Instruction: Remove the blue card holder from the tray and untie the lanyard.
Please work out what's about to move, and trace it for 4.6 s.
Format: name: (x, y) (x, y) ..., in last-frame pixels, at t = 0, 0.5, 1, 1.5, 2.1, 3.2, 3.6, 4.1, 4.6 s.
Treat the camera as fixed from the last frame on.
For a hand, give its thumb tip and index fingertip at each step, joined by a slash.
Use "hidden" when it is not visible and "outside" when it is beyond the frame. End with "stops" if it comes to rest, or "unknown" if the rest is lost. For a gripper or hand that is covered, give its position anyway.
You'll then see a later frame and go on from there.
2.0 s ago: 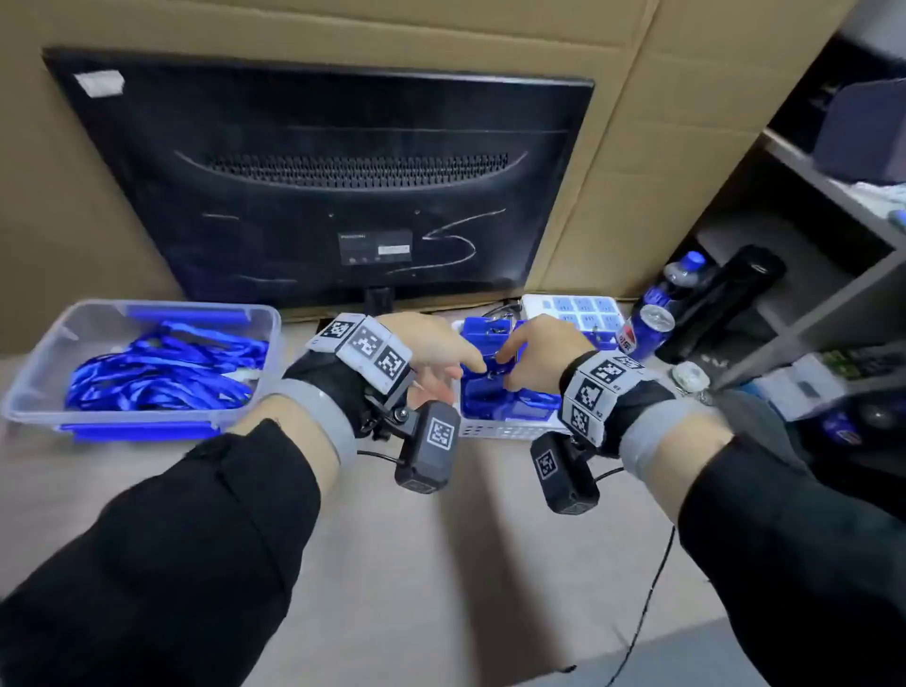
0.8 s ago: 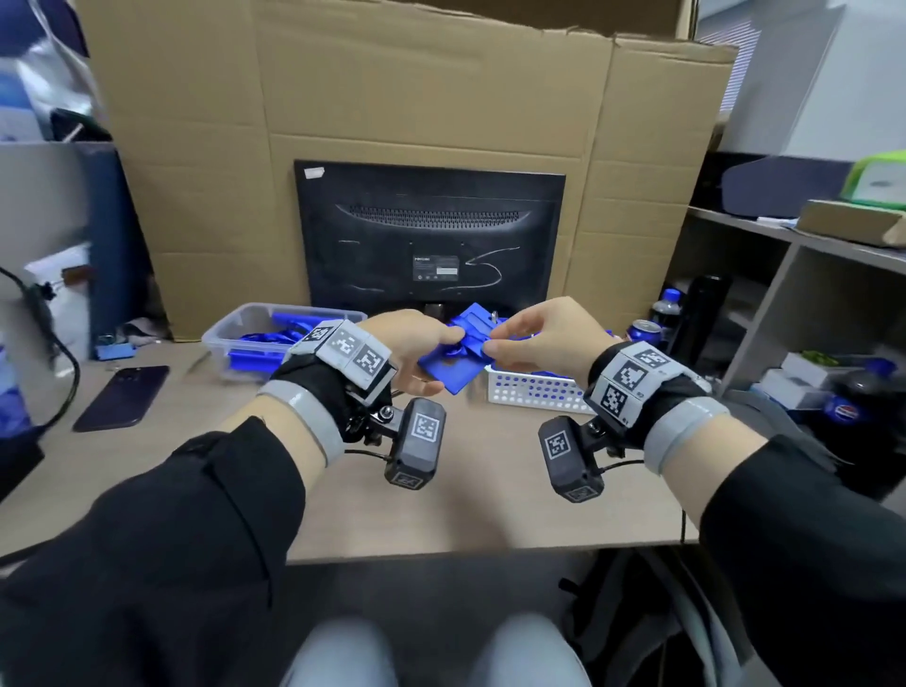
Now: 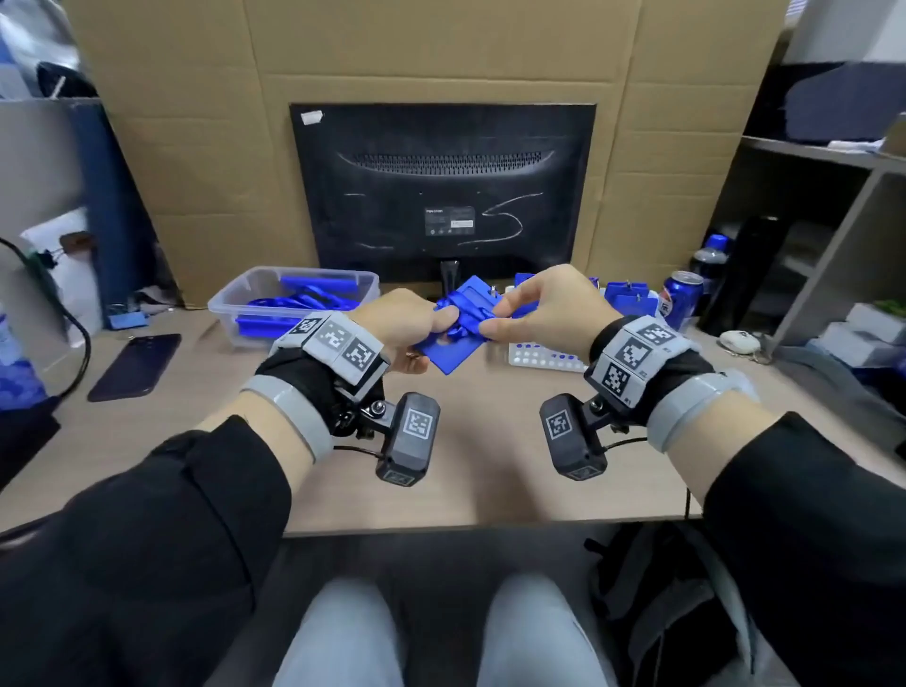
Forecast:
blue card holder: (460, 326) (448, 300) (438, 304) (430, 316) (407, 332) (422, 322) (419, 322) (426, 329) (447, 308)
blue lanyard: (470, 313) (468, 293) (463, 292) (458, 309) (521, 320) (480, 416) stops
left hand: (454, 314)/(454, 330) (440, 289)/(450, 290) (427, 296)/(440, 296) (417, 308)/(428, 311) (400, 319)/(407, 314) (447, 312)/(432, 312) (442, 311)/(430, 312) (449, 318)/(434, 321) (455, 288)/(466, 314)
right hand: (481, 329)/(500, 329) (495, 282)/(504, 294) (489, 277)/(497, 276) (486, 297)/(480, 304) (534, 264)/(524, 267) (457, 331)/(463, 341) (477, 326)/(467, 329) (478, 329)/(470, 331) (481, 305)/(483, 287)

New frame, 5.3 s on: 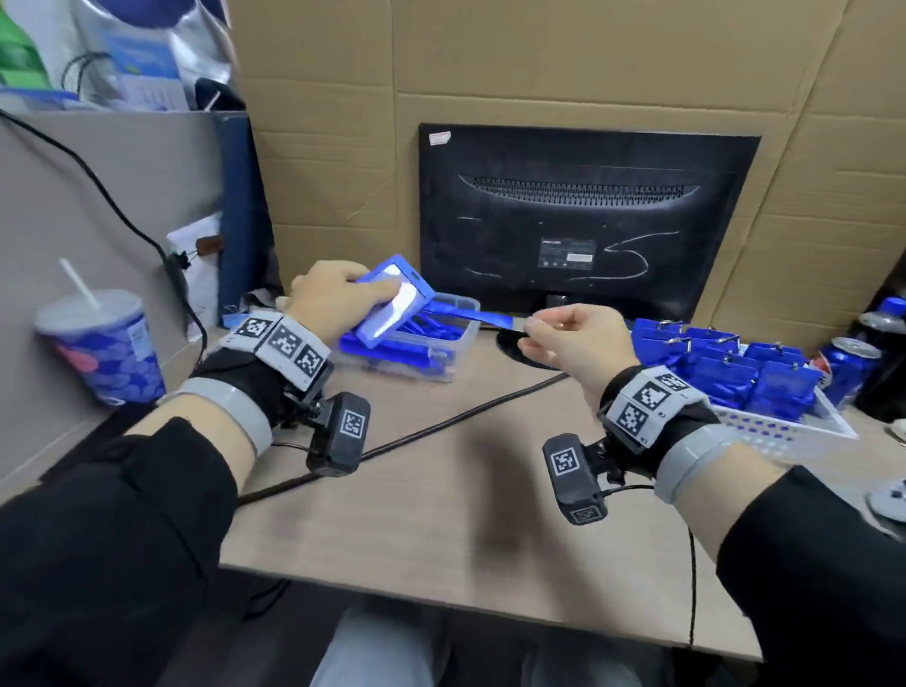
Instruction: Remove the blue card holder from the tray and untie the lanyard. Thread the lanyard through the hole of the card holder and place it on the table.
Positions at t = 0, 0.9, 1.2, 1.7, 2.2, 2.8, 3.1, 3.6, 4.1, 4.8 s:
blue card holder: (388, 300) (527, 397) (597, 473) (604, 499) stops
blue lanyard: (460, 313) (291, 417) stops
blue card holder: hidden hidden hidden (666, 372) (653, 364) (657, 348) (609, 337) (549, 375) (547, 377) (529, 364)
blue lanyard: hidden hidden hidden (666, 368) (654, 361) (657, 349) (616, 336) (563, 367) (565, 357) (559, 344)
left hand: (402, 277)/(375, 309) (517, 381)/(530, 403) (581, 402)/(579, 394) (618, 377)/(620, 365) (621, 361)/(628, 351) (608, 357)/(616, 346) (618, 312)/(583, 304) (558, 343)/(551, 365) (545, 340)/(543, 360) (523, 336)/(529, 344)
right hand: (531, 326)/(535, 327) (576, 344)/(547, 385) (616, 455)/(619, 460) (699, 365)/(697, 356) (674, 360)/(678, 331) (684, 322)/(675, 317) (629, 313)/(643, 330) (586, 370)/(591, 368) (596, 347)/(597, 351) (593, 337)/(593, 343)

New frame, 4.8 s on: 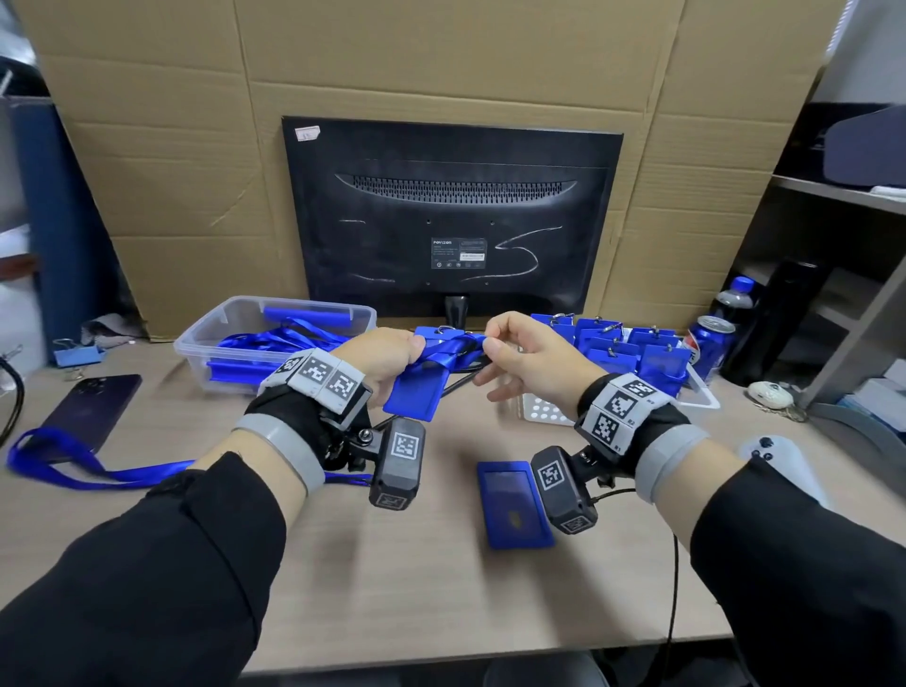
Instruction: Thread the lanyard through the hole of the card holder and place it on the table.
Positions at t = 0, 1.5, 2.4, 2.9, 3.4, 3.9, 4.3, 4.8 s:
blue card holder: (426, 374) (401, 369) (405, 364) (409, 373) (423, 382) (455, 419) (512, 466) (505, 500)
blue lanyard: (453, 350) (460, 418) (468, 418) (479, 433) (482, 434) (524, 414) (523, 407) (511, 415)
left hand: (417, 344)/(423, 354) (426, 322)/(449, 329) (439, 350)/(427, 352) (445, 361)/(433, 359) (454, 375)/(443, 369) (451, 389)/(458, 398) (478, 445)/(480, 444) (509, 426)/(473, 406)
right hand: (484, 341)/(485, 347) (457, 329)/(463, 314) (441, 376)/(435, 371) (452, 386)/(458, 397) (457, 396)/(459, 404) (519, 330)/(528, 318) (526, 337)/(532, 322) (501, 342)/(501, 331)

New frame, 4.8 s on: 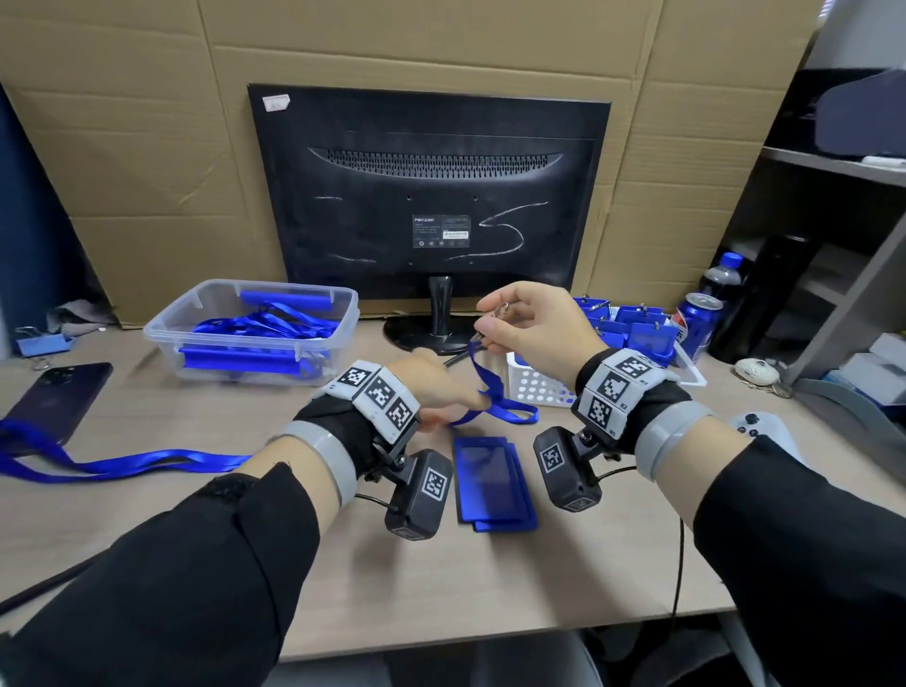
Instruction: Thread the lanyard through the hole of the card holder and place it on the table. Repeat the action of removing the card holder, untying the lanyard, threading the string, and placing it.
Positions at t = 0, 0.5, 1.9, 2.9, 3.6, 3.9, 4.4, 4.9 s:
blue lanyard: (495, 397) (289, 290) (173, 418) stops
blue card holder: hidden hidden (595, 345) (596, 350) (570, 318) (514, 338) (455, 351) (446, 379)
blue lanyard: hidden hidden (595, 345) (596, 350) (577, 311) (529, 330) (469, 336) (480, 350)
left hand: (493, 408)/(457, 388) (281, 293)/(286, 291) (497, 365)/(518, 355) (526, 366)/(543, 357) (541, 333)/(531, 320) (520, 307)/(525, 327) (458, 329)/(467, 327) (449, 353)/(446, 344)
right hand: (483, 322)/(484, 310) (408, 298)/(403, 289) (626, 337)/(605, 313) (596, 355)/(611, 330) (595, 288)/(612, 291) (533, 298)/(555, 292) (490, 337)/(491, 342) (529, 315)/(516, 315)

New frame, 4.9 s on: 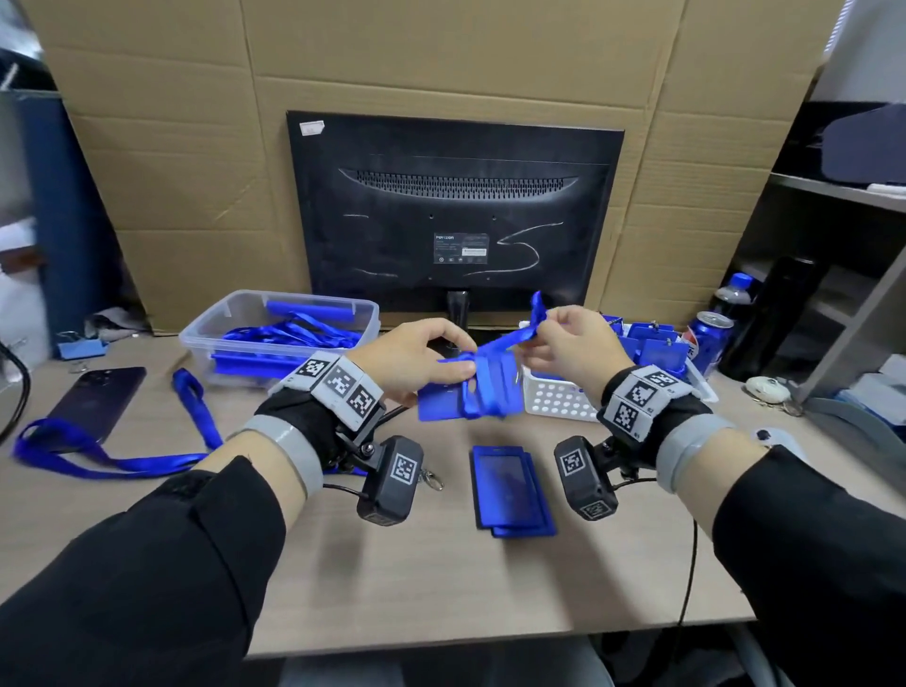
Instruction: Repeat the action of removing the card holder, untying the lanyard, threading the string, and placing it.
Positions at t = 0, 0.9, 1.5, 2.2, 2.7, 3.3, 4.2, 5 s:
blue card holder: (467, 388) (420, 345) (433, 357) (439, 364) (446, 370) (513, 461) (511, 487) (511, 487)
blue lanyard: (500, 361) (492, 412) (506, 418) (514, 421) (515, 420) (520, 400) (379, 286) (229, 408)
left hand: (472, 364)/(468, 355) (419, 329)/(440, 325) (471, 339)/(455, 346) (481, 343)/(460, 353) (482, 345)/(463, 359) (495, 438)/(493, 427) (328, 304)/(359, 291) (362, 396)/(358, 387)
right hand: (547, 329)/(534, 329) (519, 318)/(533, 279) (479, 361)/(469, 361) (485, 371)/(480, 384) (493, 367)/(478, 372) (547, 329)/(542, 319) (510, 272)/(518, 277) (449, 398)/(443, 398)

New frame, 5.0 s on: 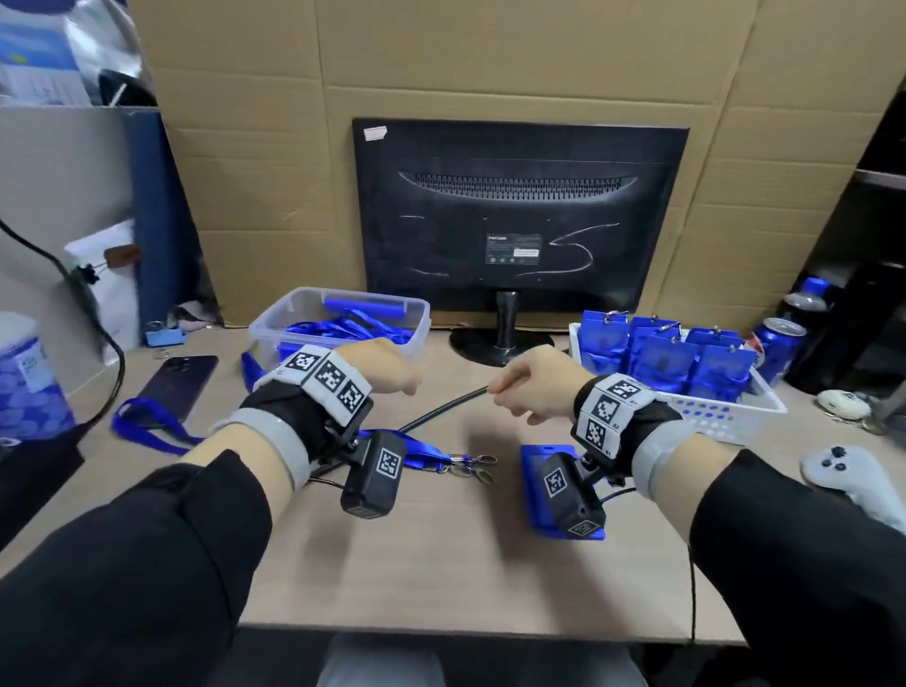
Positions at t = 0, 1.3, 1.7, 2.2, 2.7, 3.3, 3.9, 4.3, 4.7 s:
blue card holder: (662, 363) (658, 332) (590, 340) (560, 342) (569, 372) (508, 351) (508, 321) (514, 332) (519, 337)
blue lanyard: (662, 363) (656, 339) (599, 345) (564, 350) (585, 334) (584, 335) (565, 420) (576, 420) (599, 419)
left hand: (416, 390)/(411, 381) (589, 354)/(596, 338) (586, 322)/(587, 333) (548, 319)/(557, 335) (571, 342)/(572, 347) (478, 325)/(500, 331) (472, 290)/(499, 295) (547, 326)/(506, 308) (537, 331)/(505, 310)
right hand: (500, 396)/(494, 396) (678, 309)/(681, 311) (611, 307)/(620, 304) (585, 349)/(584, 351) (626, 303)/(622, 307) (637, 310)/(674, 283) (547, 341)/(535, 332) (555, 352)/(549, 353) (560, 358)/(559, 367)

